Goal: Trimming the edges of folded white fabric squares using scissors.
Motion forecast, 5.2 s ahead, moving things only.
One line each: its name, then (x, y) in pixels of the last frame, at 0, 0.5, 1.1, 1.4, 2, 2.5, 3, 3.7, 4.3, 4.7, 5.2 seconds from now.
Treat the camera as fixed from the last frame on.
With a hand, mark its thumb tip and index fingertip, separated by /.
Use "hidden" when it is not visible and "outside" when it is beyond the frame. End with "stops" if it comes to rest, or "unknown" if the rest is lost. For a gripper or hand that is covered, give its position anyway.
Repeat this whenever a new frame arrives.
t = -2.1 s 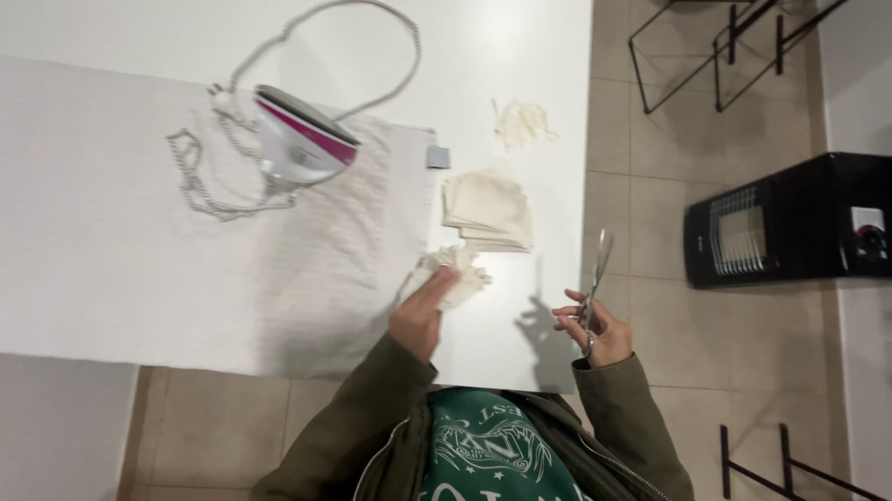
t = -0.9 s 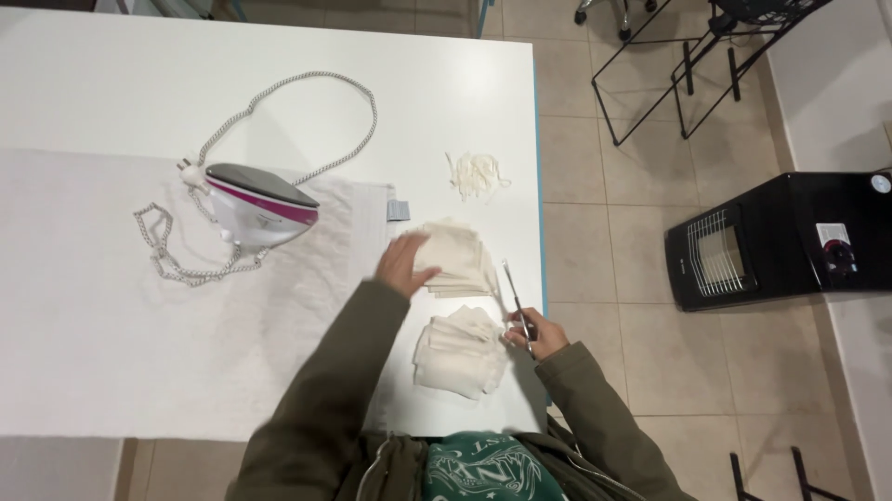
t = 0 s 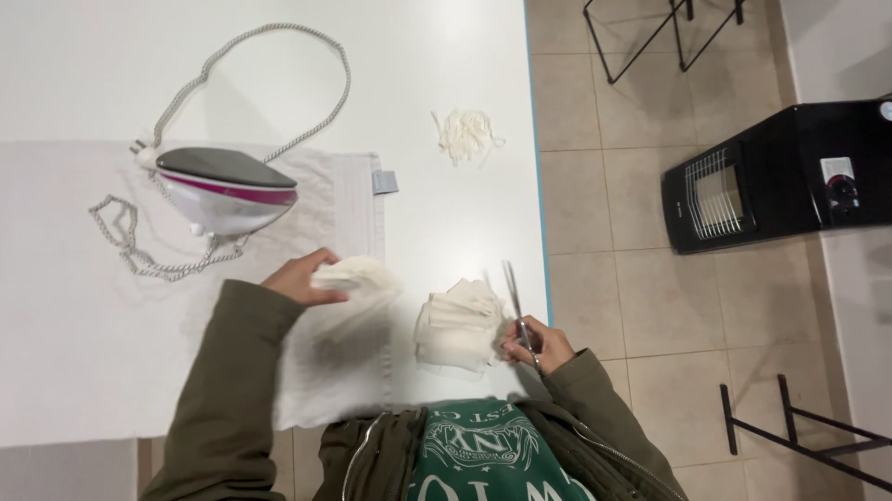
metal scissors: (519, 315) (520, 291) (523, 280) (518, 275) (496, 331) (493, 315) (492, 299) (493, 273) (507, 217) (469, 216) (499, 298)
neat stack of cream fabric squares: (354, 292) (297, 314) stops
folded white fabric square: hidden hidden (453, 323) (443, 311) (417, 269) (422, 266) (423, 254) (437, 245) (438, 237) (441, 263) (418, 267)
left hand: (344, 297)/(337, 267) (448, 339)/(450, 316) (446, 337)/(438, 328) (431, 297)/(445, 282) (389, 259)/(420, 246) (400, 256)/(426, 244) (400, 242)/(431, 233) (418, 234)/(440, 224) (423, 226)/(443, 221) (411, 254)/(425, 240) (389, 255)/(419, 238)
right hand: (509, 344)/(511, 338) (509, 313)/(509, 300) (500, 315)/(502, 299) (477, 316)/(495, 299) (496, 372)/(484, 350) (480, 361)/(484, 334) (478, 341)/(492, 333) (475, 310)/(489, 299) (481, 246)/(484, 233) (455, 244)/(461, 224) (482, 346)/(483, 315)

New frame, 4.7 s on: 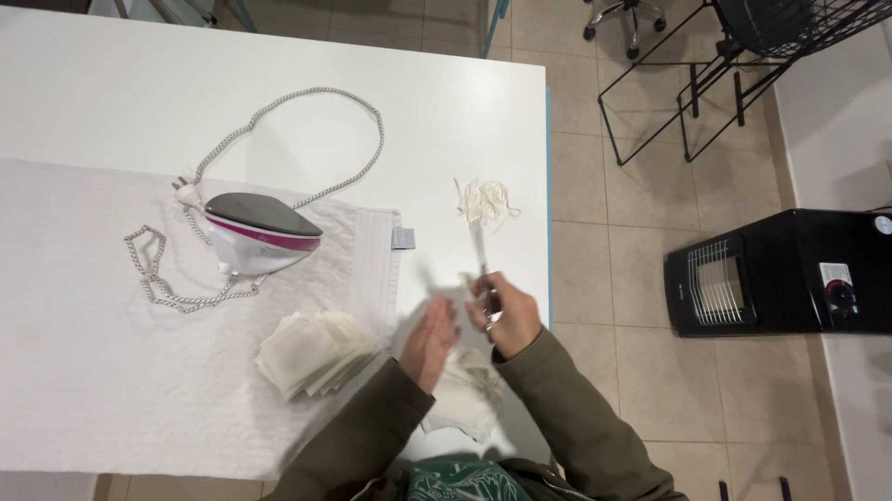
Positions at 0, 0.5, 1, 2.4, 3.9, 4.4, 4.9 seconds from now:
metal scissors: (485, 277) (507, 360) (496, 379) (496, 337) (478, 359) (535, 323) (496, 402)
folded white fabric square: (452, 317) (426, 338) (431, 350) (456, 313) (328, 374) stops
folded white fabric square: hidden hidden hidden hidden (446, 370) (469, 372) (436, 332)
left hand: (424, 305)/(437, 292) (406, 306)/(435, 293) (415, 315)/(443, 303) (436, 296)/(453, 287) (439, 390)/(434, 338) (445, 367)/(465, 347) (415, 338)/(432, 309)
right hand: (469, 302)/(477, 283) (487, 407)/(489, 374) (479, 430)/(481, 392) (478, 369)/(489, 365) (471, 383)/(481, 366) (494, 358)/(512, 346) (484, 452)/(479, 413)

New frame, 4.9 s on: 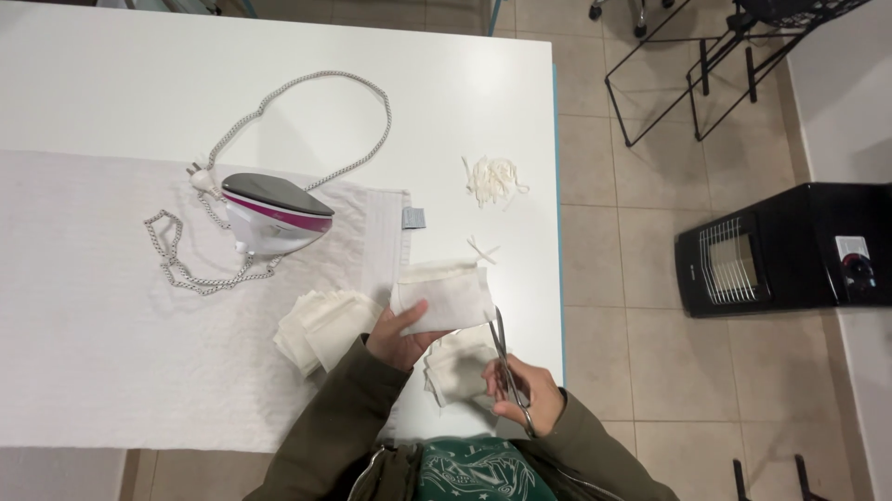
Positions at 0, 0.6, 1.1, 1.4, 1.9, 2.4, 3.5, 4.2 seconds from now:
metal scissors: (503, 365) (496, 353) (494, 348) (491, 342) (490, 332) (498, 305) (487, 304) (499, 351)
folded white fabric square: (443, 296) (432, 296) (431, 296) (430, 293) (439, 296) (459, 270) (438, 292) (430, 303)
left hand: (422, 302)/(438, 276) (416, 304)/(433, 261) (415, 308)/(428, 259) (415, 307)/(427, 256) (424, 304)/(437, 258) (442, 278)/(457, 242) (420, 285)/(445, 274) (408, 290)/(435, 281)
right hand: (493, 410)/(487, 377) (478, 398)/(483, 370) (476, 393)/(485, 374) (475, 387)/(488, 376) (470, 374)/(483, 361) (475, 334)/(491, 337) (461, 354)/(474, 329) (485, 399)/(488, 370)

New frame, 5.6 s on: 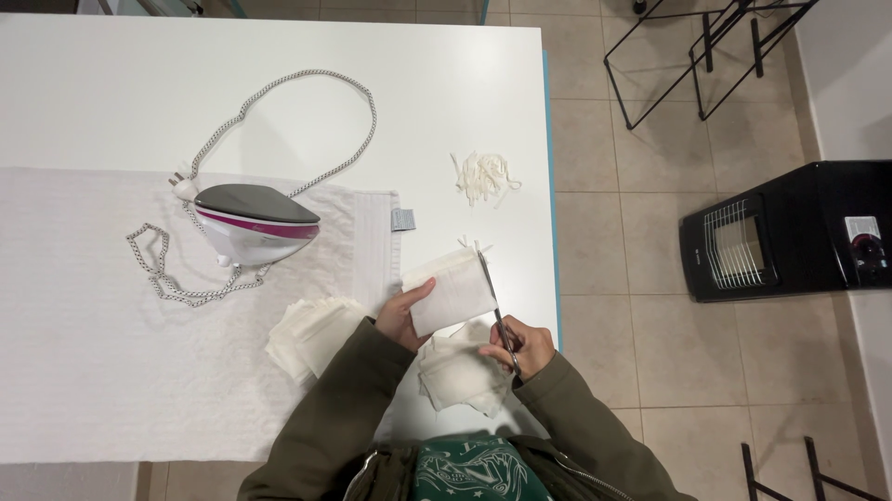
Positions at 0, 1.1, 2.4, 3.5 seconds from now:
metal scissors: (499, 317) (486, 316) (491, 356) (493, 356)
folded white fabric square: (449, 291) (325, 331) stops
folded white fabric square: hidden (457, 351) (420, 315) (420, 312)
left hand: (430, 279)/(453, 277) (449, 372)/(443, 317) (395, 301)/(430, 281) (396, 295)/(431, 276)
right hand: (480, 350)/(495, 346) (481, 347)/(492, 338) (479, 407)/(485, 376) (479, 404)/(491, 381)

